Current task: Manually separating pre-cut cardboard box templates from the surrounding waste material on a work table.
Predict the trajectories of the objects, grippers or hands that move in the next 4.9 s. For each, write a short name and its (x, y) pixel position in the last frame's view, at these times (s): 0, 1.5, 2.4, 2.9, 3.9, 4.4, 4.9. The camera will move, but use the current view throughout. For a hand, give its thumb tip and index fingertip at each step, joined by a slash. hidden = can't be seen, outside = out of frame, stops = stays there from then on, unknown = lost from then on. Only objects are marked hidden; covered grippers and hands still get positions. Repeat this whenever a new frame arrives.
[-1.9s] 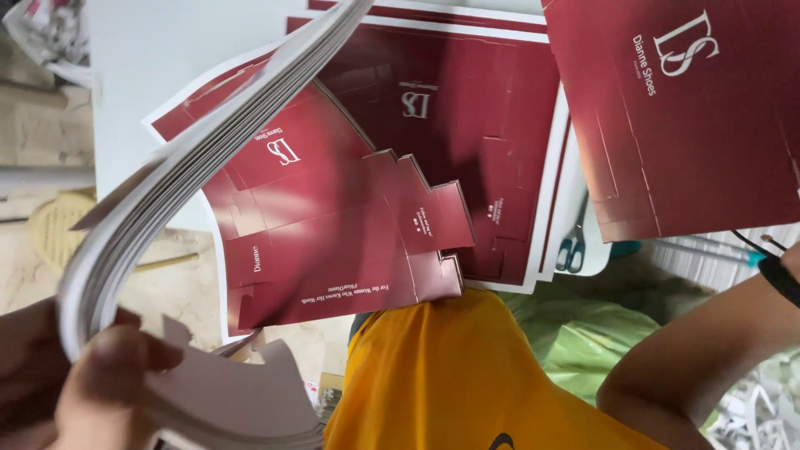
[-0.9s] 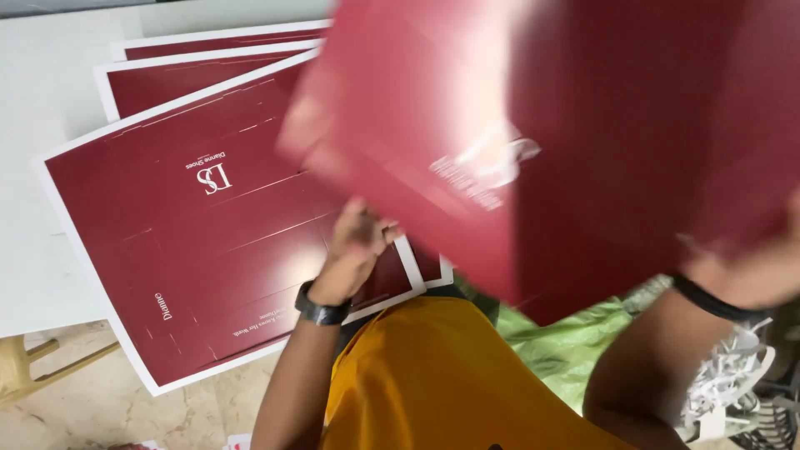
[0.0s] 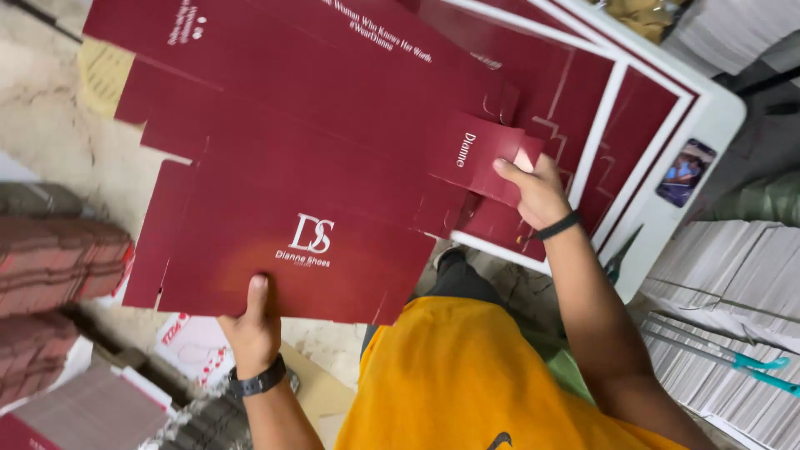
maroon die-cut shoe box template: (312, 150) (436, 172) (447, 183) (441, 174) outside outside outside
left hand: (259, 279)/(249, 268) (334, 207)/(302, 191) (327, 207)/(309, 197) (334, 198)/(311, 187) outside outside unknown
right hand: (496, 163)/(496, 147) (538, 211)/(548, 203) (569, 217)/(568, 207) (553, 213)/(570, 203) (132, 229)/(104, 201) outside outside

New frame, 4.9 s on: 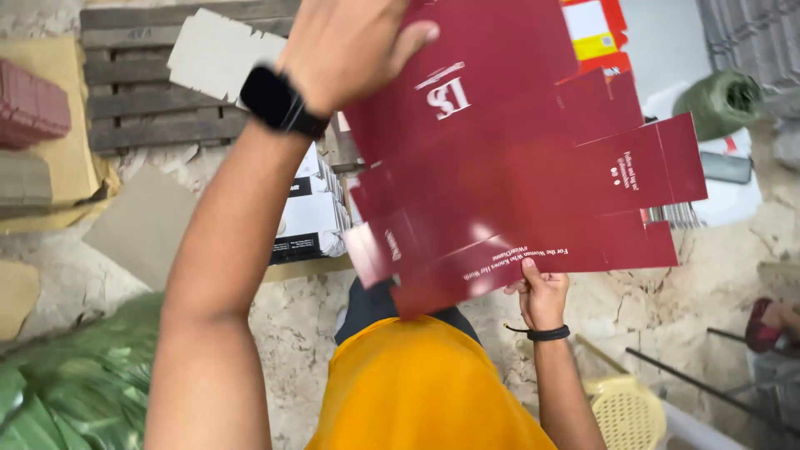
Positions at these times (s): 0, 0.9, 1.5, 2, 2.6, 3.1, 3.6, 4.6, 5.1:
maroon die-cut shoe box template: (506, 156) outside (372, 6) outside outside (371, 1) (372, 12) (375, 51) hidden
right hand: (524, 257)/(528, 273) (430, 108)/(434, 105) (418, 108)/(416, 116) (463, 80)/(467, 55) (462, 83)/(454, 59) (463, 86)/(457, 61) (461, 78)/(457, 59) unknown

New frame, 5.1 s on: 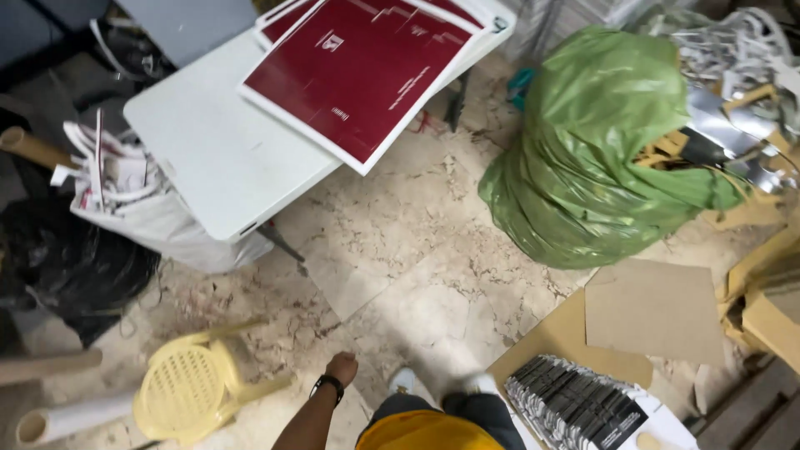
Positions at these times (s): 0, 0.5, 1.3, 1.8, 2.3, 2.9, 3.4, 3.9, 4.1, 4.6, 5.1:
stack of white-edged maroon cardboard frames: (356, 69) (356, 69) (356, 65) (348, 51) (344, 59) (352, 56) (352, 46) (349, 50) (347, 46) (350, 65) (344, 51)
left hand: (355, 362)/(355, 356) (367, 259)/(365, 254) (311, 133)/(319, 142) (317, 116)/(318, 134) (323, 135)/(316, 157) (301, 118)/(305, 140) (306, 86)/(309, 111) (301, 84)/(305, 107) (309, 66)/(312, 86) (281, 93)/(286, 118) (262, 49)/(268, 63)

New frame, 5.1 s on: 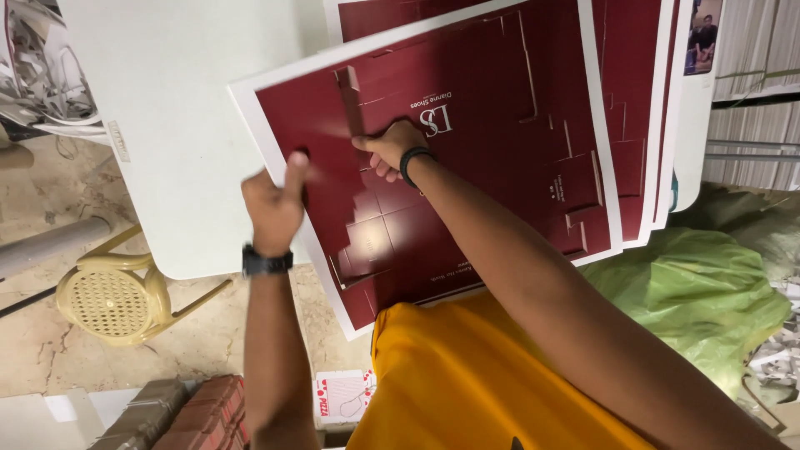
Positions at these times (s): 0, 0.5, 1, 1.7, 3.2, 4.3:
stack of white-edged maroon cardboard frames: (438, 162) (438, 163) (449, 171) (454, 178) (439, 177) (496, 201)
left hand: (306, 158)/(305, 183) (337, 274)/(337, 282) (354, 290)/(351, 301) (356, 295)/(354, 305) (356, 294)/(339, 296) (293, 231)/(266, 248)
right hand: (358, 145)/(372, 166) (384, 185)/(397, 206) (372, 304)/(398, 311) (369, 298)/(395, 311) (579, 242)/(635, 202) (700, 226)/(752, 176)

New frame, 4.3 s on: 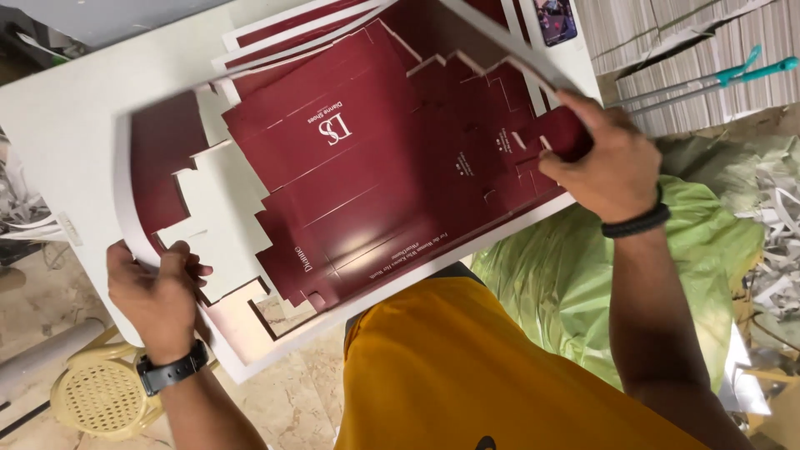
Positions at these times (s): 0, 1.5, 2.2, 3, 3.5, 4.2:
stack of white-edged maroon cardboard frames: (350, 175) (370, 137) (360, 142) (369, 154) (362, 157) (367, 153)
stack of maroon die-cut box templates: (369, 188) (398, 133) (385, 146) (372, 162) (369, 166) (366, 167)
left hand: (185, 248)/(157, 266) (384, 69)/(326, 35) (391, 70)/(319, 28) (282, 159)/(216, 157) (263, 231)/(244, 240) (273, 246)/(241, 241)
right hand: (545, 152)/(562, 96) (456, 55)/(471, 71) (439, 80)/(457, 90) (456, 77)/(478, 74) (483, 162)/(506, 120) (501, 145)/(506, 110)

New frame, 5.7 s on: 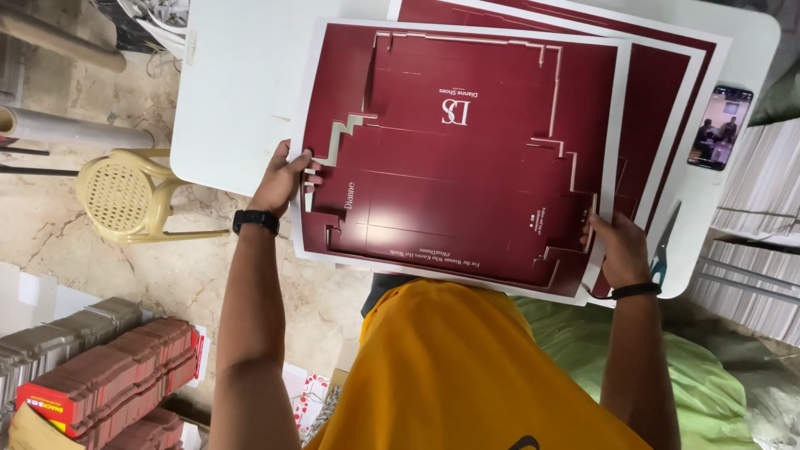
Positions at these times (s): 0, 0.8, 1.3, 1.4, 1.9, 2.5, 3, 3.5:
stack of white-edged maroon cardboard frames: (456, 156) (463, 143) (305, 270) (235, 319) (86, 429) (13, 97) (195, 71) (120, 27)
left hand: (308, 154)/(310, 150) (281, 154)/(266, 136) (142, 359)/(120, 370) (113, 402)/(102, 411) outside outside (74, 65)/(68, 52) outside/(4, 71)
right hand: (592, 214)/(611, 206) (637, 191)/(641, 181) (521, 192)/(544, 179) (452, 204)/(481, 190) (269, 284)/(272, 275) (266, 152)/(272, 139) (314, 143)/(328, 138) (276, 79)/(294, 65)

